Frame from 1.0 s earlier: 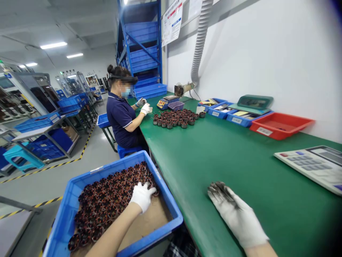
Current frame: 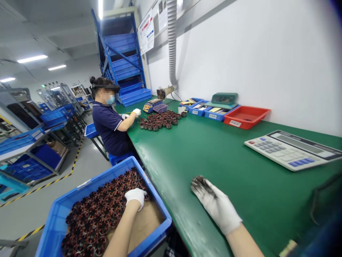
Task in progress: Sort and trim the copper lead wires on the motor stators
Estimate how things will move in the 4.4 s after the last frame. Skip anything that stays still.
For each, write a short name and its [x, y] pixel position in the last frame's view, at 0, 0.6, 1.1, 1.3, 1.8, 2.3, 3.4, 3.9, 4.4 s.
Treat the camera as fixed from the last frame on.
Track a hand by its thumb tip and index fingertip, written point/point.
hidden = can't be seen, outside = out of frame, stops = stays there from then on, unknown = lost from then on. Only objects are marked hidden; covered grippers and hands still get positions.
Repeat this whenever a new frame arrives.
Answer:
bunch of copper-wound motor stators: [141, 197] [138, 197] [136, 198] [129, 203] [119, 216] [187, 204] [212, 188] stops
copper-wound motor stator: hidden hidden [150, 189] [139, 192] [132, 193] [233, 192] hidden [230, 199] [233, 195]
bunch of copper-wound motor stators: hidden hidden hidden hidden hidden hidden [128, 207] [131, 206] [166, 172]
left hand: [144, 198]/[142, 194] [135, 196]/[139, 186] [134, 201]/[139, 190] [124, 205]/[129, 194] [119, 219]/[120, 212] [181, 204]/[189, 202] [124, 211]/[132, 205] [128, 207]/[132, 203] [166, 176]/[172, 170]
right hand: [205, 181]/[202, 178] [224, 187]/[216, 184] [154, 203]/[152, 180] [140, 207]/[135, 184] [128, 202]/[130, 193] [221, 187]/[229, 181] unknown

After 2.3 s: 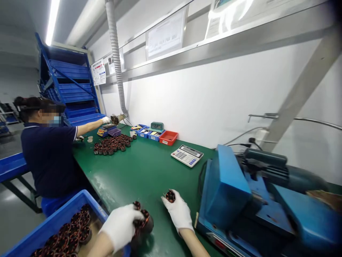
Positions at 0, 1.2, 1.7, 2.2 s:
bunch of copper-wound motor stators: [142, 225] [158, 199] stops
copper-wound motor stator: [170, 196] hidden [170, 204] [171, 199]
bunch of copper-wound motor stators: hidden outside outside [122, 199]
left hand: [137, 226]/[143, 221] outside outside [123, 203]/[129, 194]

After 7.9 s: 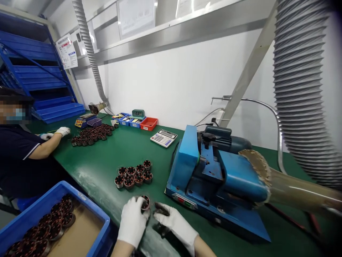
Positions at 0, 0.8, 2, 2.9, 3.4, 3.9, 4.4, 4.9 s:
copper-wound motor stator: [144, 203] [172, 226] [174, 230] [170, 238] [169, 236] [168, 237] [174, 235] [178, 237]
left hand: [143, 210]/[145, 202] [172, 240]/[169, 210] [177, 243]/[174, 229] [166, 254]/[170, 245] [171, 247]/[173, 224] [171, 246]/[171, 226] [176, 243]/[173, 209] [177, 243]/[182, 243]
right hand: [152, 213]/[150, 206] [189, 212]/[184, 202] [185, 234]/[182, 242] [184, 246]/[179, 248] [189, 235]/[188, 243] [201, 238]/[187, 233] [179, 245]/[168, 220] [190, 239]/[193, 246]

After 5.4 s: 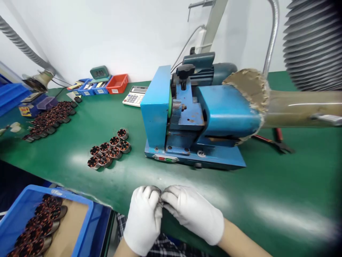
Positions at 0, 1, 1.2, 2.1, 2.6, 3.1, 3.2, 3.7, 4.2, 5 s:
copper-wound motor stator: [160, 201] [152, 207] [150, 214] [151, 214] [151, 205] [142, 199] [140, 197] [142, 199] [143, 200] [151, 196]
left hand: [156, 204]/[162, 197] [158, 211]/[155, 193] [153, 217]/[147, 193] unknown
right hand: [166, 204]/[163, 205] [169, 199]/[163, 206] [165, 206]/[170, 212] [164, 206]/[169, 215] [155, 188]/[157, 204] [190, 174]/[180, 177] [185, 170]/[177, 171] [155, 191]/[147, 185] [173, 178]/[163, 181] [150, 211]/[148, 188]

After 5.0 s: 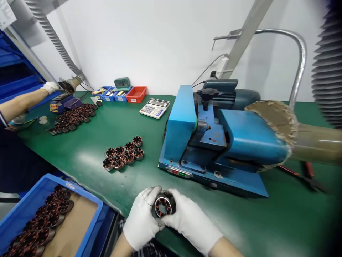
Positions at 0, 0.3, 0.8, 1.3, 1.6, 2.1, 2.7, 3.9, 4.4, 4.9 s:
copper-wound motor stator: [163, 206] [163, 209] [161, 209] [161, 209] [162, 209] [161, 217] [168, 221] [166, 228] [158, 215] [155, 207]
left hand: [161, 217]/[162, 190] [166, 219]/[165, 198] [166, 220]/[163, 198] [169, 223]/[163, 202] [168, 224]/[161, 196] [165, 230]/[164, 201] [172, 236]/[169, 217] [169, 229]/[167, 207] [153, 212]/[156, 199] [156, 215]/[157, 195]
right hand: [162, 221]/[161, 197] [177, 185]/[175, 182] [165, 178]/[166, 186] [171, 205]/[174, 214] [176, 181]/[175, 184] [170, 222]/[166, 212] [181, 219]/[184, 232] [179, 211]/[181, 222] [163, 205]/[169, 216] [176, 208]/[175, 215]

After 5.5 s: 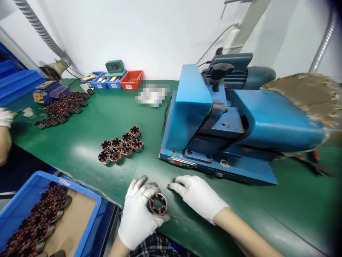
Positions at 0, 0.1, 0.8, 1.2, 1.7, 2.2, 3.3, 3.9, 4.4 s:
copper-wound motor stator: [157, 204] [157, 204] [156, 202] [155, 202] [156, 206] [170, 217] [165, 215] [157, 202] [171, 213]
left hand: [163, 212]/[162, 192] [162, 213]/[162, 193] [162, 208]/[160, 190] [158, 209]/[160, 191] [164, 217]/[156, 189] [165, 223]/[175, 211] [160, 214]/[161, 198] [160, 208]/[159, 190] [195, 247]/[174, 180]
right hand: [170, 185]/[172, 195] [178, 188]/[179, 193] [172, 196]/[171, 198] [167, 207]/[160, 198] [174, 210]/[175, 214] [187, 203]/[181, 212] [180, 208]/[188, 224] [191, 195]/[190, 202] [178, 213]/[164, 194]

